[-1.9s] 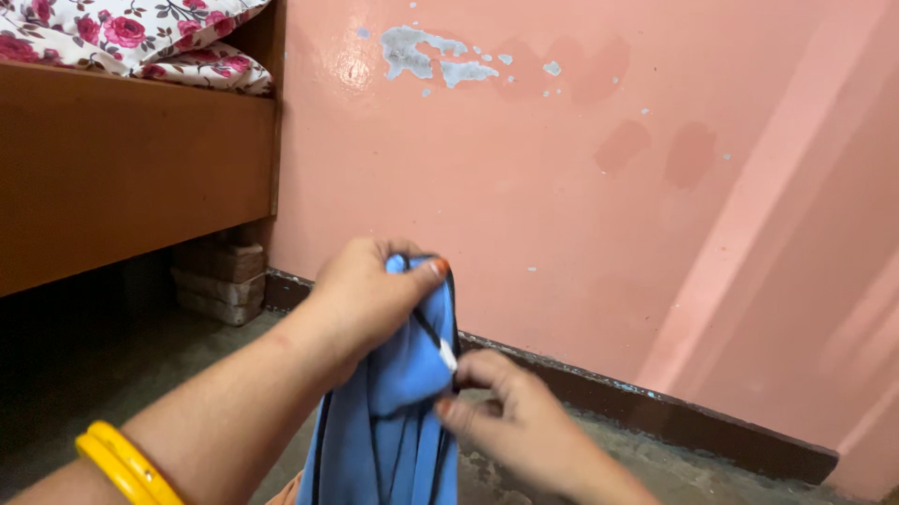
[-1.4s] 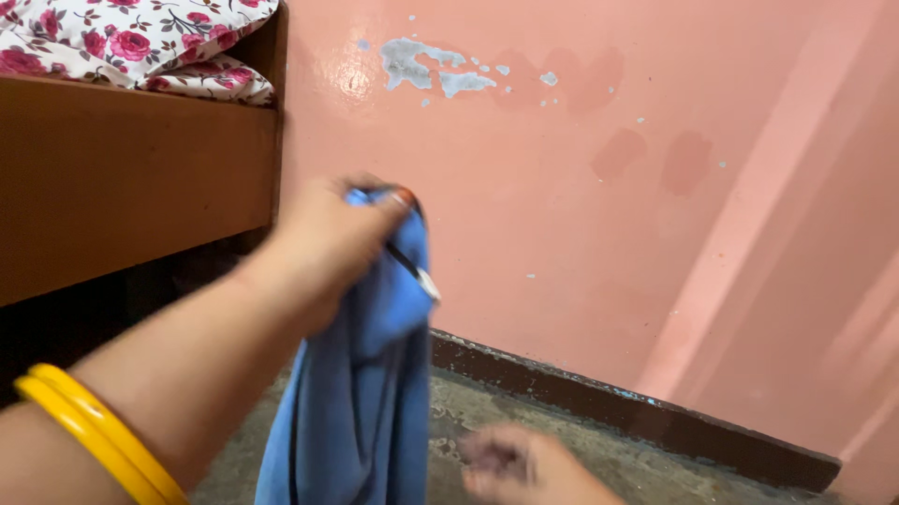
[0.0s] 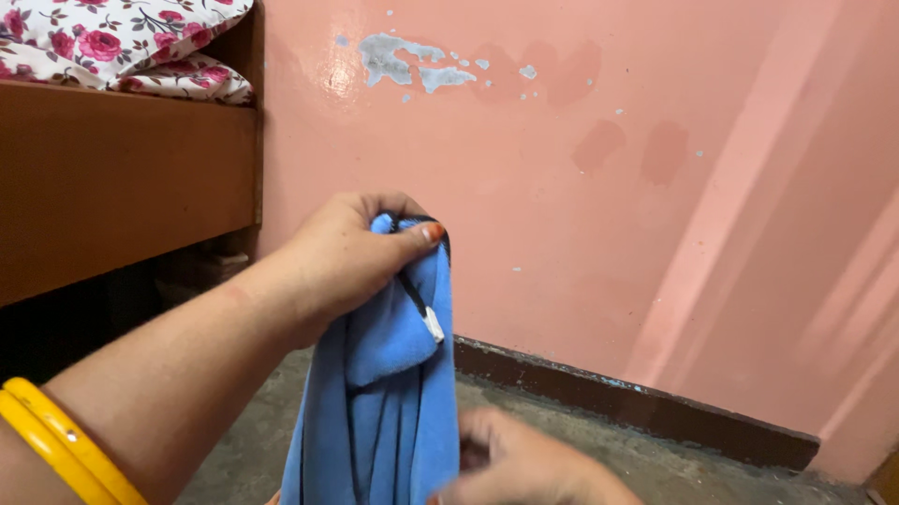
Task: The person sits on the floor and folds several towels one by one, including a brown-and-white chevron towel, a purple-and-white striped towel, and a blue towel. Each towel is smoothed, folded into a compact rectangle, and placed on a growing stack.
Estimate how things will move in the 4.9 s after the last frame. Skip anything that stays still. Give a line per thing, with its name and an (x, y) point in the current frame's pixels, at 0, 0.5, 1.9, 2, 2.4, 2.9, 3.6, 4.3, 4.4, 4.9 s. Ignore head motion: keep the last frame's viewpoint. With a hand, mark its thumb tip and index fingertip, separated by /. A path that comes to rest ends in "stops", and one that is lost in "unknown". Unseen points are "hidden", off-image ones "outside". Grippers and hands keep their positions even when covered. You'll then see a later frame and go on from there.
blue towel with black trim: (382, 386) (349, 365) (407, 328) (408, 323) (408, 402) (428, 371) (417, 359) (383, 326) (384, 327) (385, 279)
left hand: (440, 227)/(443, 243) (368, 162)/(370, 169) (149, 140)/(142, 145) (168, 169)/(156, 174) (315, 317)/(319, 329) (449, 261)/(443, 261) (426, 256)/(438, 247) (382, 163)/(388, 165) (382, 164)/(389, 161) (187, 99)/(201, 96)
right hand: (433, 488)/(399, 437) outside/(420, 463) (779, 220)/(792, 212) (773, 229)/(761, 209) (533, 333)/(523, 328) (471, 280)/(470, 270) (510, 369)/(497, 340) (476, 442)/(474, 443) (471, 440)/(467, 435) (614, 202)/(611, 190)

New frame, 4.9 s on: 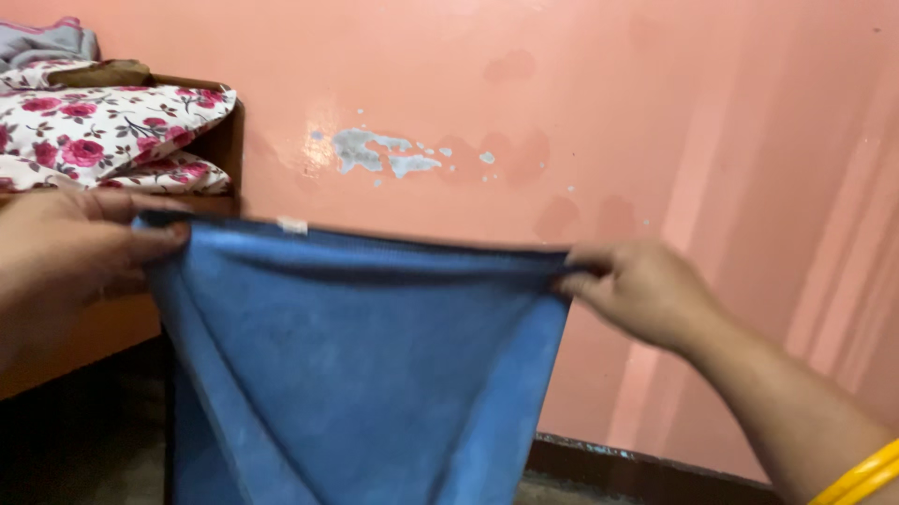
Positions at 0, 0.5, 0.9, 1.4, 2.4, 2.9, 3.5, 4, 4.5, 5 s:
blue towel with black trim: (365, 372) (413, 340) (417, 335) (395, 321) (378, 372) (361, 457) outside outside outside outside
left hand: (194, 230)/(206, 224) (221, 189)/(221, 184) (217, 166)/(228, 168) (203, 145)/(211, 143) (224, 242)/(224, 235) (133, 482)/(142, 453) outside outside outside outside
right hand: (560, 290)/(558, 277) (612, 216)/(613, 211) (615, 209)/(616, 196) (606, 210)/(614, 210) (551, 263)/(547, 243) (560, 427)/(544, 410) outside outside outside outside

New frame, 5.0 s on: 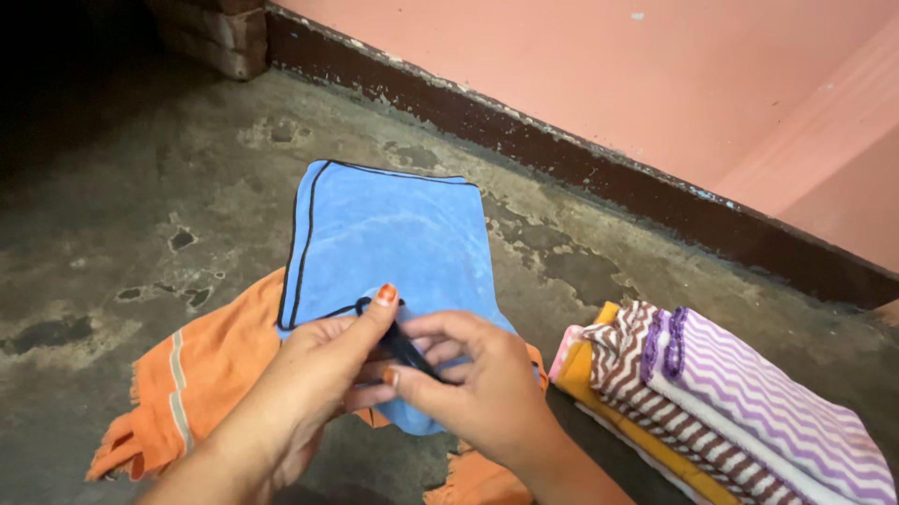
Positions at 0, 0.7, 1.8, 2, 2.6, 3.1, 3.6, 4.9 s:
left hand: (383, 291)/(407, 344) (392, 359)/(397, 306) (402, 362)/(393, 353) (398, 376)/(392, 355) (411, 396)/(425, 384) (404, 368)/(401, 353) (400, 360)/(406, 341) (353, 318)/(350, 301)
right hand: (405, 371)/(409, 337) (425, 352)/(417, 336) (423, 367)/(407, 349) (428, 362)/(419, 336) (449, 330)/(440, 316) (433, 361)/(424, 345) (430, 361)/(438, 352) (416, 390)/(419, 373)

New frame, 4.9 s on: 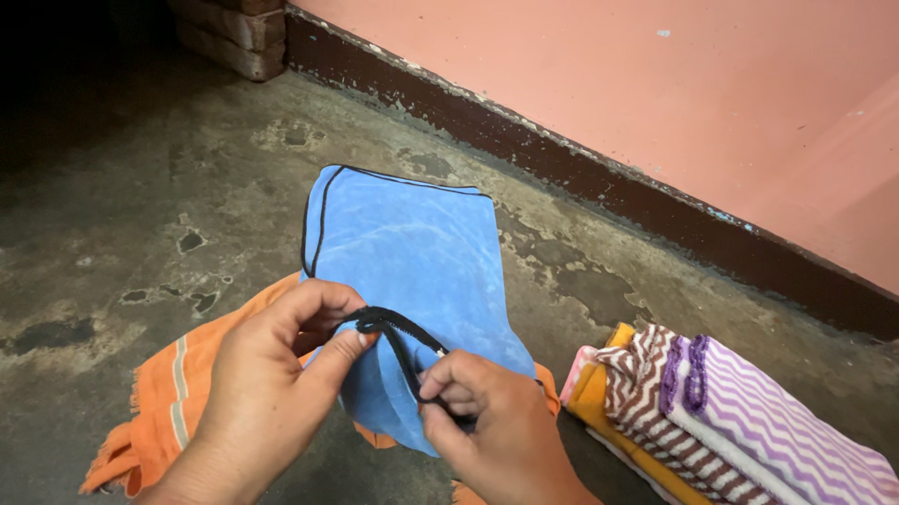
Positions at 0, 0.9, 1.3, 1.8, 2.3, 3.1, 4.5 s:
blue towel with black trim: (410, 295) (412, 301) (414, 303) (412, 298) (402, 311) (407, 303) (397, 301)
left hand: (366, 335)/(362, 317) (336, 348)/(343, 335) (329, 348)/(338, 327) (420, 449)/(411, 345) (353, 360)/(356, 340) (329, 334)/(332, 317) unknown
right hand: (425, 409)/(429, 392) (458, 412)/(461, 397) (445, 428)/(456, 412) (419, 404)/(428, 380) (497, 413)/(494, 370) (494, 432)/(490, 399) (618, 382)/(615, 377)

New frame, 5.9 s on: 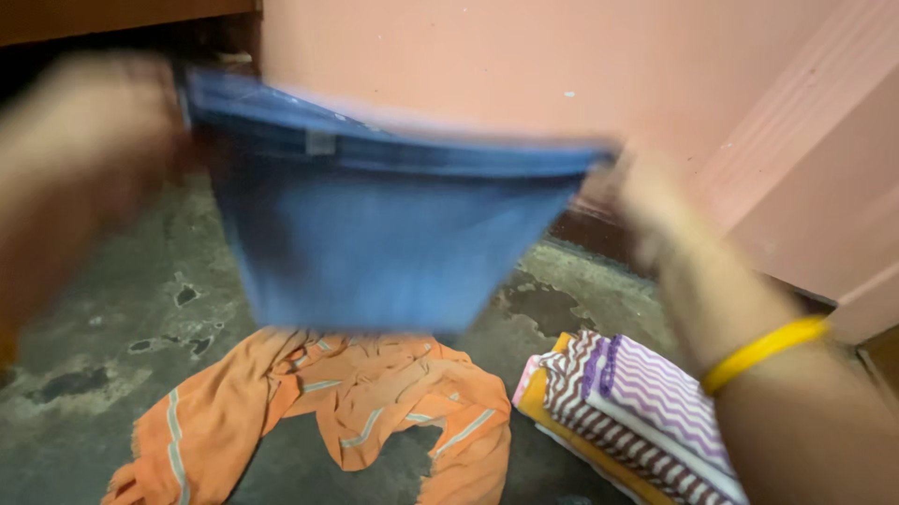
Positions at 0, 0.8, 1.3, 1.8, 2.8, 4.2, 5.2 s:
blue towel with black trim: (379, 217) (368, 385) (378, 366) (378, 361) (380, 364) stops
left hand: (197, 249)/(209, 227) (182, 470)/(208, 453) (310, 390)/(298, 393) (306, 403)/(294, 406) (296, 435)/(292, 388) (264, 373)/(271, 367) (302, 386)/(284, 365)
right hand: (599, 190)/(585, 165) (560, 446)/(543, 437) (477, 393)/(481, 395) (467, 402)/(458, 386) (485, 442)/(471, 401) (517, 372)/(506, 371) (484, 382)/(481, 388)

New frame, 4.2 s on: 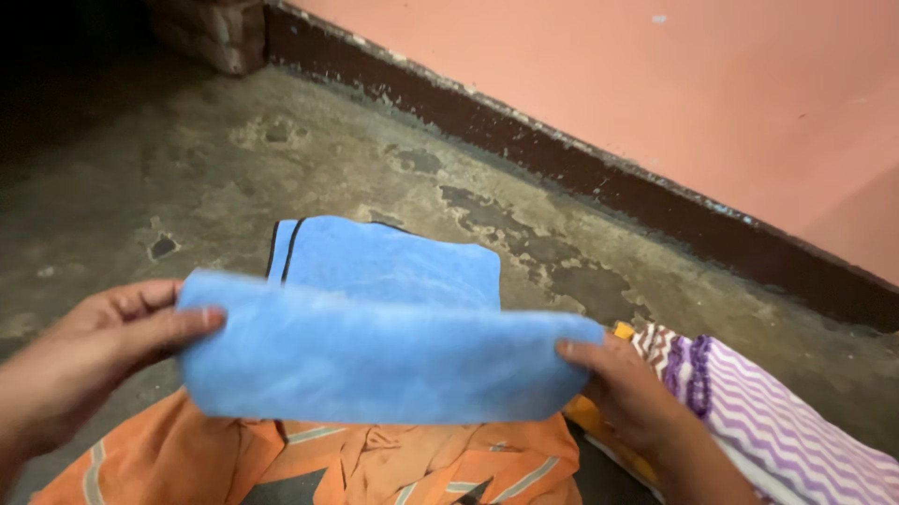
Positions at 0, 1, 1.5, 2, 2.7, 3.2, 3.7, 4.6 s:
blue towel with black trim: (386, 334) (384, 332) (390, 311) (388, 308) (379, 413) (381, 368) (382, 351) (393, 353)
left hand: (218, 340)/(231, 330) (276, 355)/(256, 325) (280, 418)/(305, 346) (242, 374)/(292, 315) (202, 487)/(231, 451) (290, 342)/(264, 344) (289, 321)/(269, 321) (338, 317)/(306, 256)
right hand: (559, 362)/(540, 358) (507, 367)/(499, 370) (498, 425)/(484, 343) (508, 380)/(492, 334) (549, 476)/(519, 464) (501, 352)/(492, 348) (498, 331)/(492, 330) (466, 322)/(482, 274)

